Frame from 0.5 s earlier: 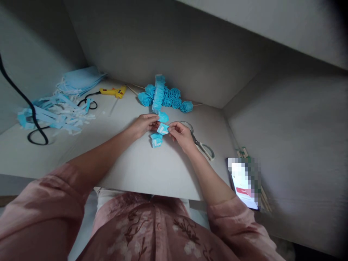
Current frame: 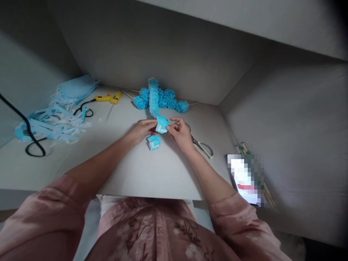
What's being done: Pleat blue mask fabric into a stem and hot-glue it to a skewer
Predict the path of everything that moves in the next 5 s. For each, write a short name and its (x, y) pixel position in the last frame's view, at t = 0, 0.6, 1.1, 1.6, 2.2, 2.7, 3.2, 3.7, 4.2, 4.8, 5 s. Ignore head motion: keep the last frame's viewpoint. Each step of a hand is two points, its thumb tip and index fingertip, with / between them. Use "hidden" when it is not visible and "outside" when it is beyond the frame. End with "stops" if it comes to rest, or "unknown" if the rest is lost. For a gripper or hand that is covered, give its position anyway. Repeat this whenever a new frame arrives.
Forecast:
right hand: (165, 126)/(170, 120) (166, 127)/(168, 119) (166, 126)/(167, 120) (166, 126)/(168, 120) (163, 126)/(165, 119) (171, 119)/(168, 122) (163, 126)/(168, 132) (164, 125)/(167, 132) (165, 124)/(165, 128) (161, 128)/(163, 131) (162, 128)/(162, 131)

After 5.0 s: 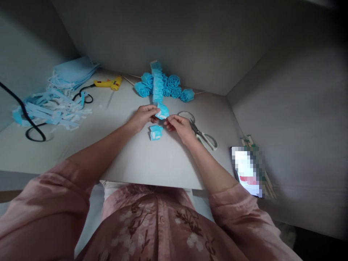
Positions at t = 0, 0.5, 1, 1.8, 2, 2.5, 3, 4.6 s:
blue fabric petal with white edge: (162, 113) (159, 110) (163, 114) (167, 111) stops
left hand: (164, 110)/(159, 113) (159, 105)/(156, 109) (164, 109)/(161, 114) (162, 117)/(164, 118) (164, 118)/(165, 117) (162, 118)/(165, 118) (161, 117)/(165, 117) unknown
right hand: (166, 116)/(165, 121) (160, 125)/(161, 128) (165, 116)/(168, 120) (167, 115)/(168, 118) (167, 116)/(168, 118) (167, 116)/(167, 118) (167, 117)/(167, 119) (171, 113)/(173, 115)

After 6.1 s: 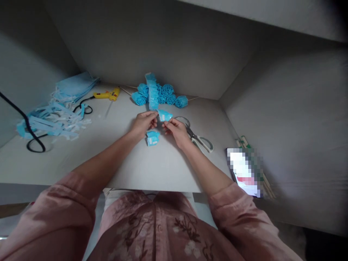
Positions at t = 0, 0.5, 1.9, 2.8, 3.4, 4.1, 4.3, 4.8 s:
blue fabric petal with white edge: (165, 117) (167, 118) (167, 119) (165, 120) (165, 120) (163, 118) (163, 117) (156, 112)
left hand: (158, 113)/(157, 117) (161, 119)/(164, 120) (161, 122)/(163, 124) (105, 92)/(108, 93) unknown
right hand: (163, 121)/(165, 126) (163, 121)/(165, 126) (163, 123)/(166, 128) (163, 123)/(165, 129) (163, 124)/(165, 129) (161, 122)/(163, 128) (160, 123)/(163, 129) (161, 128)/(157, 128)

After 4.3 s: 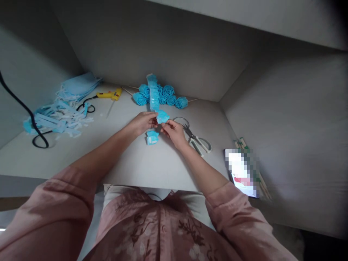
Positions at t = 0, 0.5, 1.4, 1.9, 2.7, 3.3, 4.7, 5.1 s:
blue fabric petal with white edge: (163, 117) (156, 112) (155, 115) (156, 117) hidden hidden hidden hidden
blue fabric petal with white edge: (152, 138) (152, 138) (151, 138) (156, 131) (158, 123) (160, 124) stops
left hand: (159, 114)/(159, 117) (154, 109)/(151, 112) (153, 112)/(150, 115) (155, 114)/(152, 120) (159, 116)/(155, 122) (159, 117)/(159, 122) (159, 123)/(160, 119) (159, 121)/(161, 120)
right hand: (160, 123)/(163, 129) (160, 128)/(157, 128) (155, 140)/(156, 137) (160, 130)/(162, 130) (163, 123)/(164, 124) (164, 123)/(165, 123) (162, 119)/(164, 124) (162, 123)/(165, 127)

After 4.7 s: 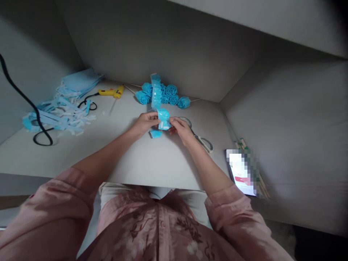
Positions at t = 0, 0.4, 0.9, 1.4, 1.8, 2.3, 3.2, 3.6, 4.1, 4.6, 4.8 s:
blue fabric petal with white edge: (164, 124) (166, 124) (164, 124) (164, 123) (164, 123) (164, 121) (166, 126) (165, 127) (162, 119) (165, 117) (166, 117)
left hand: (163, 122)/(164, 118) (163, 120)/(164, 119) (163, 122)/(164, 117) (162, 121)/(164, 116) (164, 121)/(165, 116) (162, 121)/(163, 114) (166, 123)/(165, 121) (164, 120)/(160, 123) (156, 110)/(154, 115) (163, 122)/(164, 123) (163, 122)/(163, 122)

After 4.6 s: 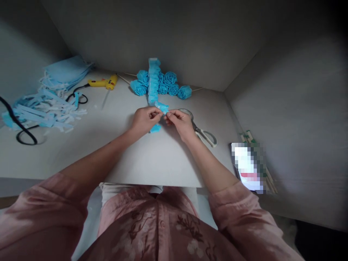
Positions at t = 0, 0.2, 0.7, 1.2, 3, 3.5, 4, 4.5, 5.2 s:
blue fabric petal with white edge: (164, 109) (164, 109) (165, 110) (165, 110) (169, 107) (169, 109) (170, 105) (171, 109) (170, 112)
left hand: (161, 115)/(162, 116) (161, 115)/(161, 115) (159, 116)/(161, 116) (159, 117)/(161, 116) (69, 96)/(63, 97) (163, 108)/(159, 116) (167, 107)/(161, 110) (164, 109)/(165, 109) (162, 114)/(163, 117)
right hand: (165, 112)/(165, 114) (165, 113)/(165, 115) (163, 116)/(164, 118) (164, 116)/(163, 118) (172, 109)/(175, 110) (173, 109)/(175, 112) (169, 111)/(168, 113) (167, 110)/(168, 115) (165, 115)/(169, 120)

